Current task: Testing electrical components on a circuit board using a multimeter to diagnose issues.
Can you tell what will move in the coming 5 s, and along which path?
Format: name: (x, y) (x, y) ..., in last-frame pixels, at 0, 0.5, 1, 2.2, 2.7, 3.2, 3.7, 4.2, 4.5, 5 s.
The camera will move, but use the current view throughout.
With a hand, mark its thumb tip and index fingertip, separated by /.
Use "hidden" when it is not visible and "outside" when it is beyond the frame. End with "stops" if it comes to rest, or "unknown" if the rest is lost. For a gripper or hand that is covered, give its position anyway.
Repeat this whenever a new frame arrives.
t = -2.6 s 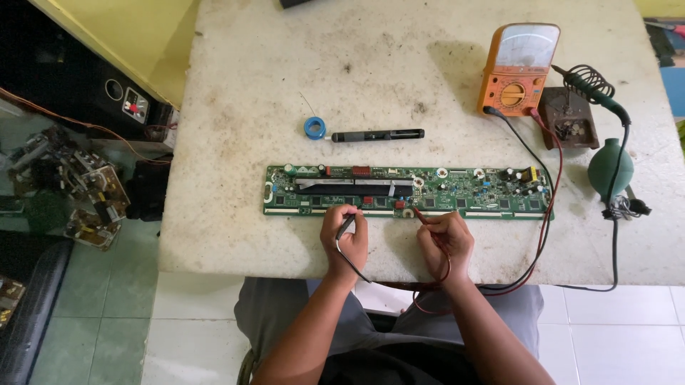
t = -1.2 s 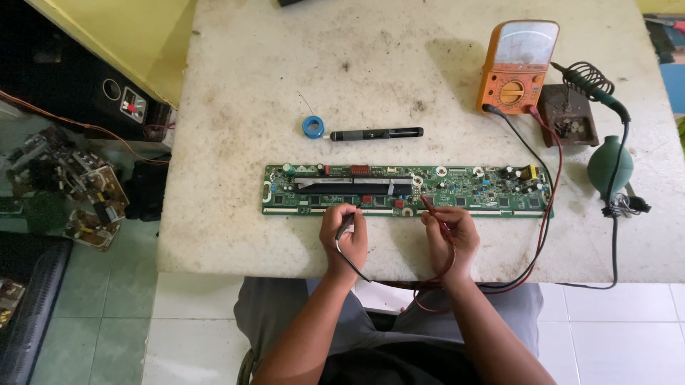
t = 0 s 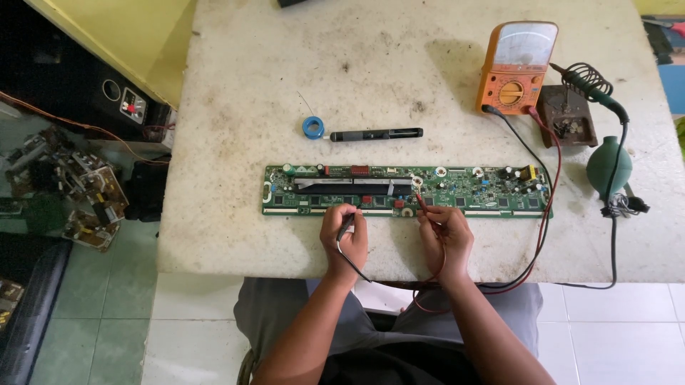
red multimeter probe: (425, 209) (425, 208) (425, 207) (425, 208) (424, 208) (423, 208) (452, 213) (496, 218) (493, 210) (493, 210)
right hand: (424, 215)/(429, 217) (422, 216)/(428, 218) (422, 216)/(428, 218) (422, 217)/(427, 219) (422, 217)/(427, 219) (421, 217)/(427, 219) (449, 217)/(458, 221) (502, 225)/(507, 219) (497, 219)/(501, 215) (500, 220)/(501, 217)

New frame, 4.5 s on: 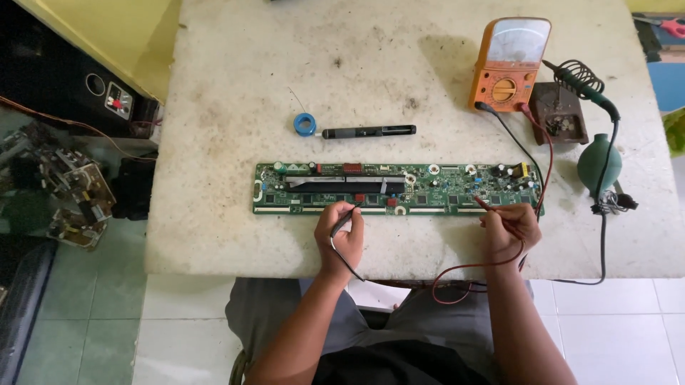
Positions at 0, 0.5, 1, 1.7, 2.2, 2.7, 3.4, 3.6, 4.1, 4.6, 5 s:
black multimeter probe: (341, 221) (342, 221) (342, 222) (314, 217) (270, 220) stops
left hand: (354, 210)/(352, 210) (354, 210)/(352, 210) (355, 210)/(352, 210) (335, 204)/(330, 203) (290, 204)/(284, 205) stops

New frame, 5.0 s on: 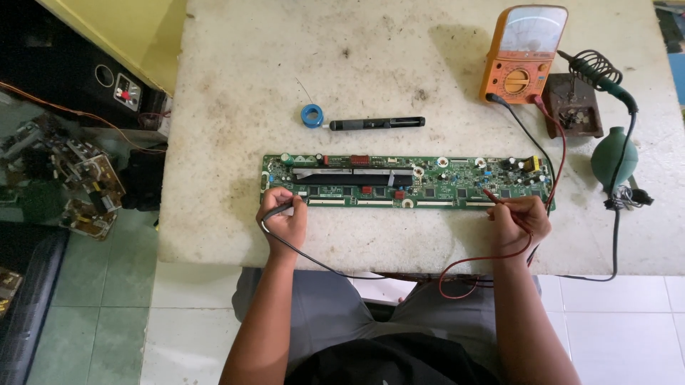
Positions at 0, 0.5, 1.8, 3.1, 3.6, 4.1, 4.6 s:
black multimeter probe: (278, 209) (278, 209) (383, 228) (390, 232) stops
red multimeter probe: (497, 200) (486, 209) (481, 209) (482, 209) (482, 208) (446, 206) (431, 207)
left hand: (295, 197)/(290, 198) (294, 198)/(290, 198) (397, 217)/(396, 216) (407, 214)/(407, 212) stops
right hand: (499, 210)/(506, 209) (494, 215)/(500, 220) (494, 213)/(495, 214) (494, 214)/(499, 217) (495, 213)/(498, 216) (448, 212)/(456, 215) (437, 211)/(443, 218)

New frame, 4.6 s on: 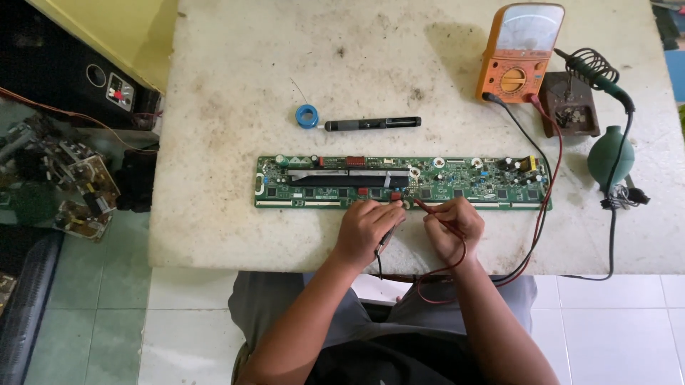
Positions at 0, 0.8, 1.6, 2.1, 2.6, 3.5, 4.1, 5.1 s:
black multimeter probe: (386, 235) (388, 235) (387, 235) (387, 236) (381, 228) (367, 203) (368, 198) (363, 184)
left hand: (403, 215)/(403, 214) (403, 216)/(405, 212) (402, 214)/(406, 211) (403, 215)/(405, 211) (397, 214)/(397, 209) (387, 199)/(364, 200) (388, 195)/(368, 197) (384, 182)/(377, 176)

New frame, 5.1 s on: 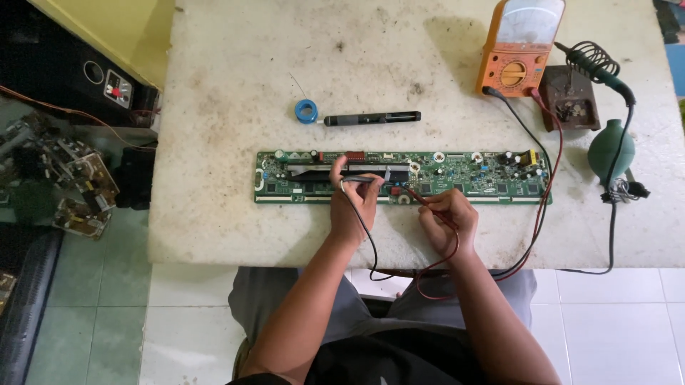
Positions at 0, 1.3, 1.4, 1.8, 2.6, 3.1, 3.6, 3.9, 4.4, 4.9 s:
left hand: (383, 176)/(375, 171) (389, 186)/(351, 149) (389, 185)/(352, 149) (387, 185)/(351, 150) (388, 186)/(354, 150) (389, 186)/(355, 150) (388, 186)/(354, 151) (387, 186)/(356, 153) (380, 190)/(361, 162) (361, 189)/(358, 184)

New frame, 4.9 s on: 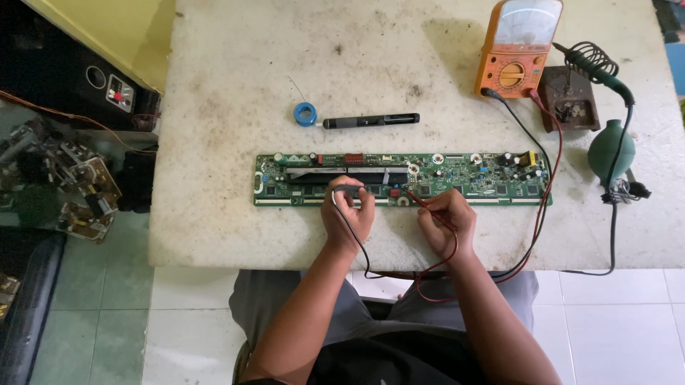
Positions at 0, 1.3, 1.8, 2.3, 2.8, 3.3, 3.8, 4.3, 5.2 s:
red multimeter probe: (421, 202) (421, 202) (421, 203) (421, 203) (421, 202) (421, 202) (421, 201) (421, 203) (398, 208)
left hand: (359, 191)/(356, 185) (361, 186)/(356, 183) (373, 188)/(370, 183) stops
right hand: (426, 208)/(433, 210) (425, 208)/(432, 210) (425, 208)/(432, 210) (426, 208)/(432, 210) (424, 208)/(432, 210) (426, 208)/(432, 210) (426, 208)/(432, 210) (426, 208)/(433, 210) (403, 218)/(401, 223)

